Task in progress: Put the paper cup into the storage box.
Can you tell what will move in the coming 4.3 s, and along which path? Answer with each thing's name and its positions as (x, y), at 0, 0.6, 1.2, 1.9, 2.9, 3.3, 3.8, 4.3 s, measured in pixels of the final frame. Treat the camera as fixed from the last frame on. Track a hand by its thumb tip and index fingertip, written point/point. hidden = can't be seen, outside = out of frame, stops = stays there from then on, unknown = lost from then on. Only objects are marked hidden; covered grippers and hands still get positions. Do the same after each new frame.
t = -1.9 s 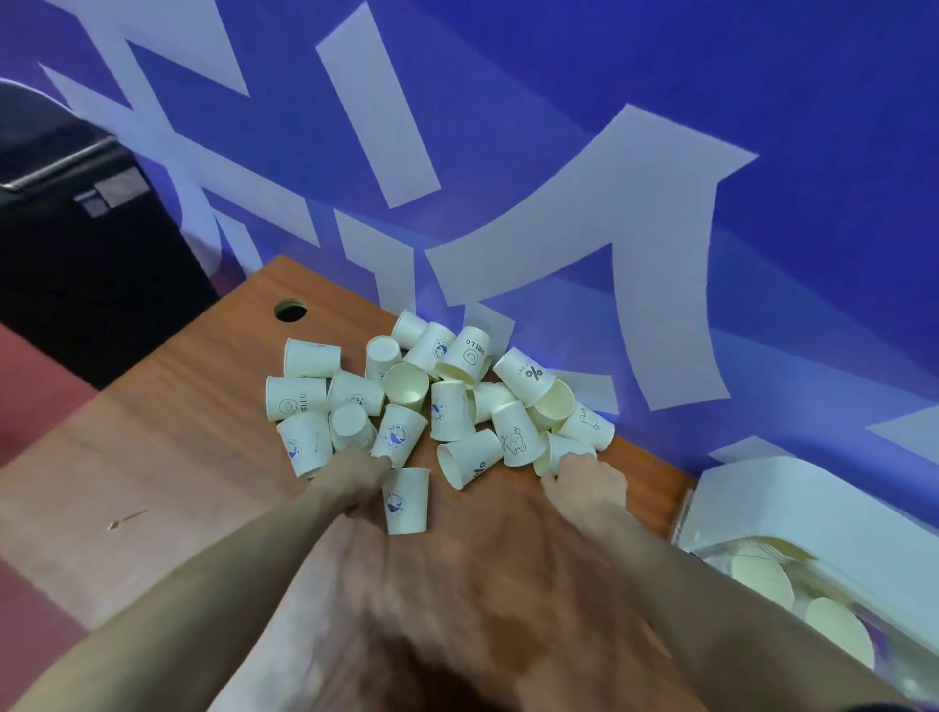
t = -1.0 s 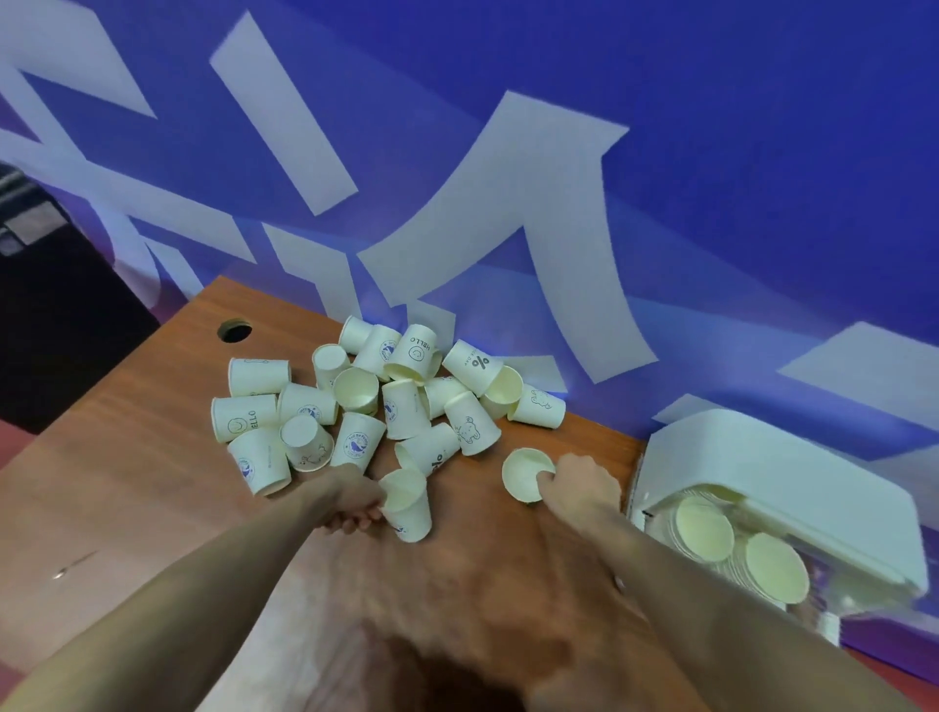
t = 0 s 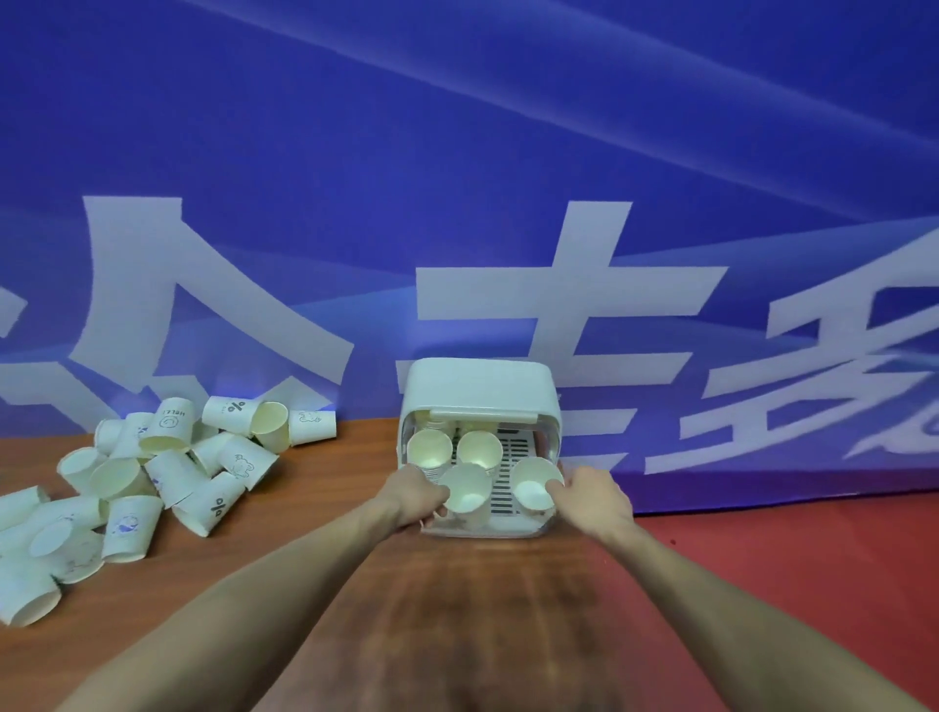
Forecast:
white paper cup with blue logo: (465, 492) (529, 475) (526, 481) hidden hidden hidden hidden hidden
white paper cup: (536, 484) (603, 479) (576, 461) (527, 475) (518, 479) stops
left hand: (438, 499)/(442, 519) (510, 491)/(518, 503) (511, 488)/(511, 508) (433, 503)/(426, 520) (209, 531)/(203, 562) (7, 583)/(4, 610) (61, 482)/(49, 493) (80, 488)/(92, 490)
right hand: (556, 486)/(571, 505) (625, 488)/(638, 507) (594, 471)/(615, 485) (547, 475)/(554, 494) (347, 479)/(371, 484) (214, 463)/(230, 470) (170, 425)/(186, 428) (176, 430)/(192, 436)

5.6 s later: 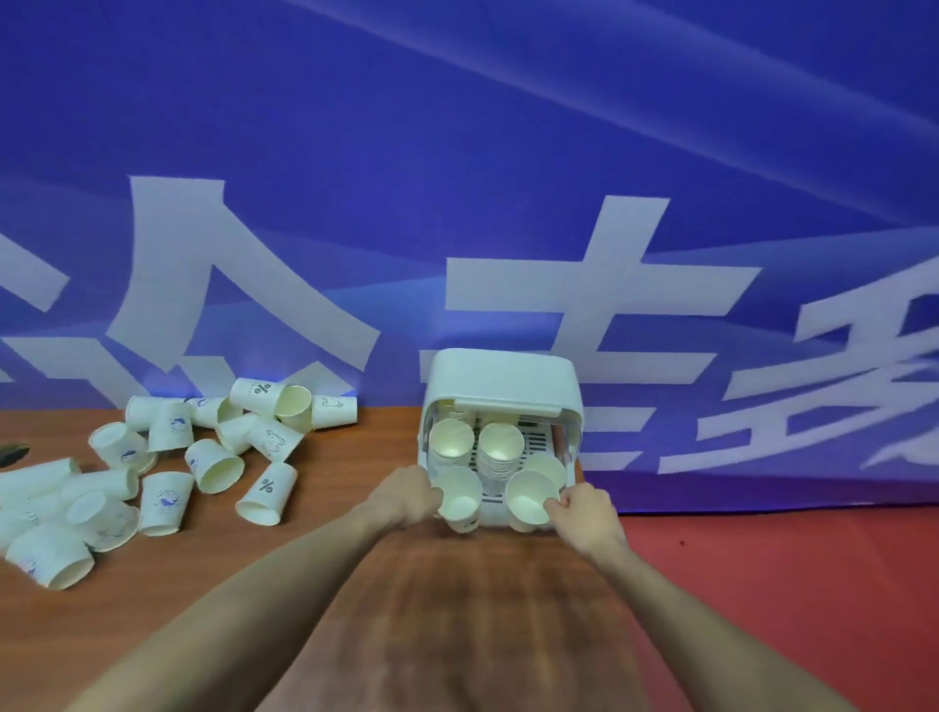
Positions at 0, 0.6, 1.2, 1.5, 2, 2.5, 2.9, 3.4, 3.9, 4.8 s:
white paper cup: (458, 498) (556, 462) (555, 469) (554, 472) hidden hidden hidden hidden hidden hidden
white paper cup with HELLO print: (530, 499) (641, 491) (604, 469) (571, 454) (546, 470) stops
white paper cup with percent sign: (267, 493) (267, 493) (267, 493) (267, 493) (267, 493) (267, 493) (267, 493) (267, 493) (251, 486) (302, 486)
white paper cup with animal drawing: (274, 439) (274, 439) (274, 439) (274, 439) (274, 439) (274, 439) (274, 439) (274, 439) (270, 436) (341, 461)
left hand: (429, 496)/(420, 510) (530, 460)/(526, 477) (537, 464)/(525, 485) (510, 462)/(496, 484) (463, 470)/(444, 492) (433, 466)/(415, 485) (299, 482)/(290, 506) (199, 502)/(193, 526) (228, 483)/(214, 505) (285, 488)/(277, 502)
right hand: (555, 507)/(571, 523) (673, 502)/(691, 515) (637, 477)/(654, 491) (604, 463)/(621, 471) (573, 468)/(583, 483) (542, 467)/(558, 483) (407, 459)/(425, 467) (295, 469)/(306, 477) (282, 441)/(286, 454) (361, 463)/(368, 472)

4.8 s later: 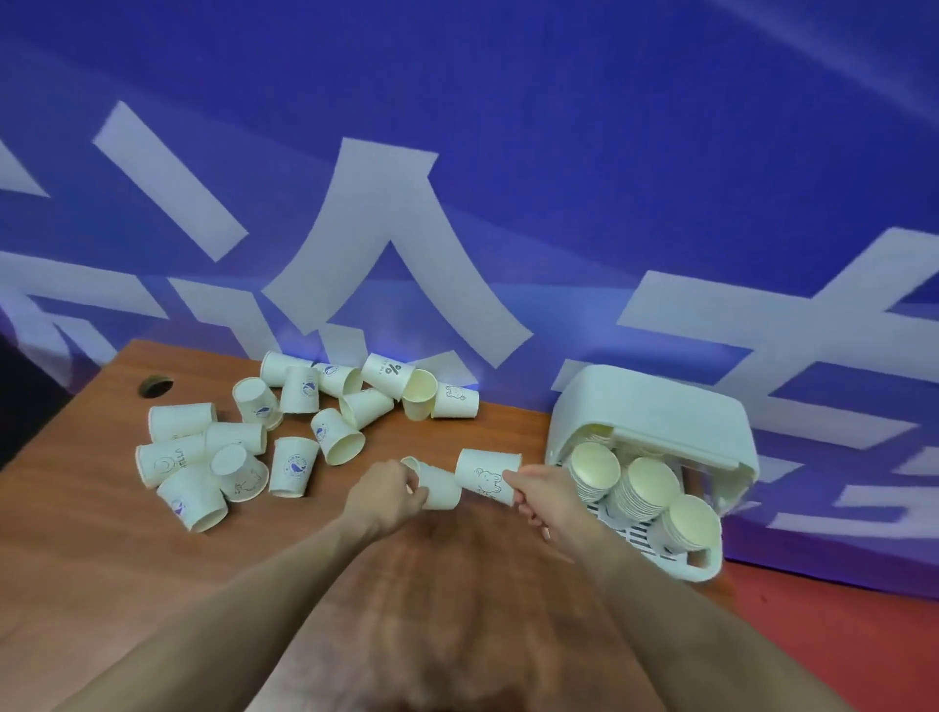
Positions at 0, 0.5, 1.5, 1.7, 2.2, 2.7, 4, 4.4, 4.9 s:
white paper cup with percent sign: (433, 484) (559, 525) (705, 513) (704, 515) (696, 523) (696, 523) hidden hidden hidden
white paper cup with animal drawing: (489, 474) (652, 557) (793, 572) (778, 563) (776, 531) (724, 513) (697, 518) stops
left hand: (425, 489)/(417, 503) (563, 531)/(545, 530) (700, 529)/(690, 529) (697, 532)/(686, 530) (689, 519)/(665, 512) (636, 515)/(616, 502) (398, 496)/(378, 464) (329, 443)/(308, 437) (340, 438)/(321, 435)
right hand: (506, 478)/(519, 494) (684, 567)/(718, 580) (824, 592)/(843, 610) (810, 580)/(807, 584) (806, 561)/(834, 588) (755, 544)/(749, 553) (474, 475)/(466, 431) (428, 423)/(428, 400) (428, 404)/(427, 399)

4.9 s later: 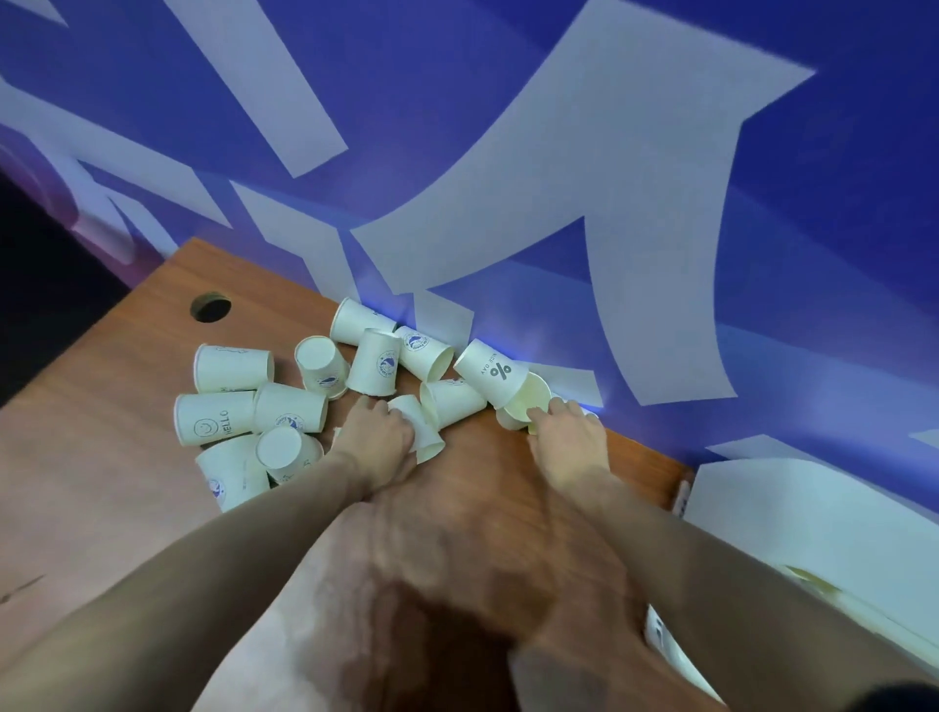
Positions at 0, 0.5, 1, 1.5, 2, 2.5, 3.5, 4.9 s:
white paper cup with blue logo: (418, 429) (435, 459) (555, 565) outside outside outside outside hidden
white paper cup: (525, 401) (546, 437) (677, 591) outside outside outside outside outside
left hand: (416, 446)/(393, 432) (422, 439)/(406, 440) (532, 540)/(510, 548) outside outside outside (843, 698)/(788, 694) (412, 504)/(381, 517)
right hand: (536, 428)/(533, 416) (570, 459)/(562, 454) (701, 634)/(697, 624) outside outside outside outside (596, 589)/(607, 572)

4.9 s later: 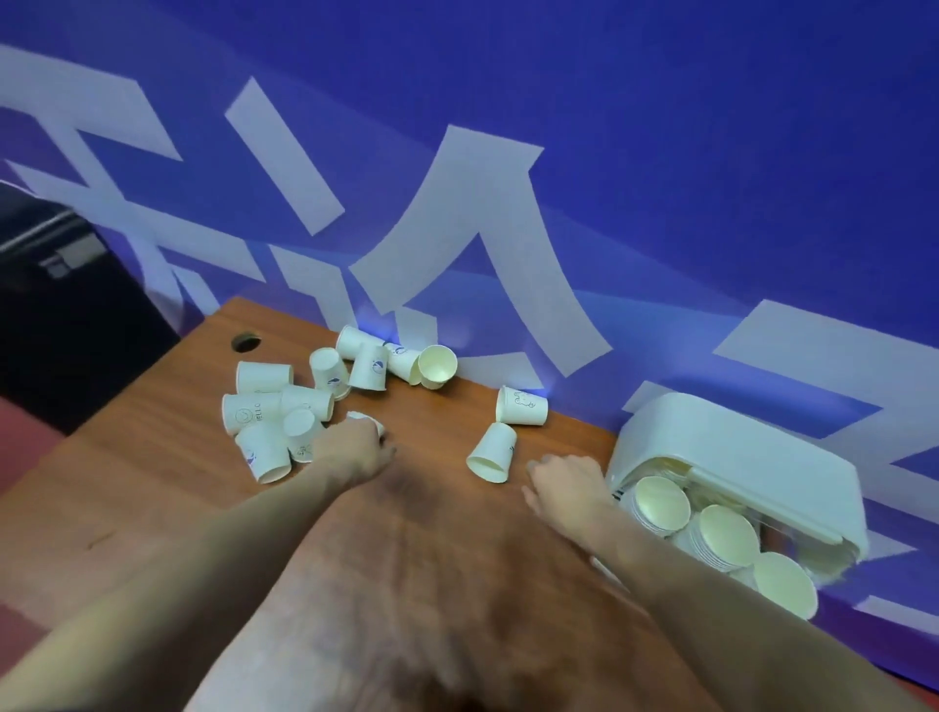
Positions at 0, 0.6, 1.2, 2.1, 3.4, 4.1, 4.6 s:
white paper cup with blue logo: (365, 424) (358, 445) (387, 429) (624, 525) (778, 584) hidden hidden
white paper cup with blue logo: (493, 452) (493, 454) (498, 482) (715, 582) (853, 623) (797, 576) (762, 577)
left hand: (392, 435)/(371, 448) (356, 412)/(357, 428) (364, 427)/(362, 442) (610, 523)/(596, 544) (775, 573)/(759, 594) (696, 537)/(675, 555) (671, 535)/(659, 554)
right hand: (521, 478)/(533, 474) (479, 450)/(496, 448) (515, 462)/(519, 469) (771, 617)/(798, 650) (932, 668)/outside (875, 614)/(904, 653) (837, 594)/(851, 625)

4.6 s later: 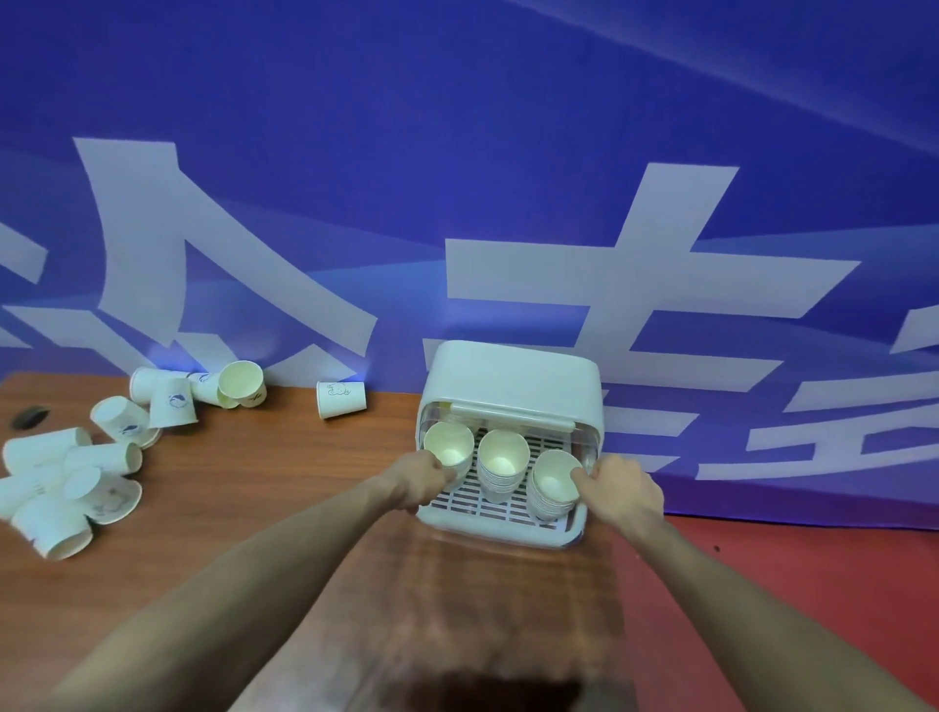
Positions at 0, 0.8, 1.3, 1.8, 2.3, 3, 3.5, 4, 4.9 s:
white paper cup with percent sign: (242, 383) (242, 383) (242, 383) (242, 383) (242, 383) (242, 383) (242, 383) (241, 382) (289, 462)
white paper cup with line drawing: (340, 398) (340, 398) (340, 398) (340, 398) (340, 398) (340, 398) (340, 398) (337, 395) (367, 460)
stack of nested paper cups: (549, 502) (554, 488) (553, 468) (555, 444) stops
left hand: (450, 469)/(436, 489) (535, 505)/(548, 509) (549, 511)/(564, 482) (560, 488)/(565, 457) (564, 507)/(569, 490) (254, 460)/(266, 470) (149, 402)/(157, 422) (219, 384)/(219, 407) (257, 464)/(239, 487)
right hand: (585, 472)/(600, 493) (574, 486)/(580, 507) (569, 472)/(560, 470) (573, 438)/(560, 438) (562, 454)/(555, 457) (319, 471)/(334, 492) (274, 403)/(297, 405) (312, 391)/(335, 396) (377, 466)/(388, 485)

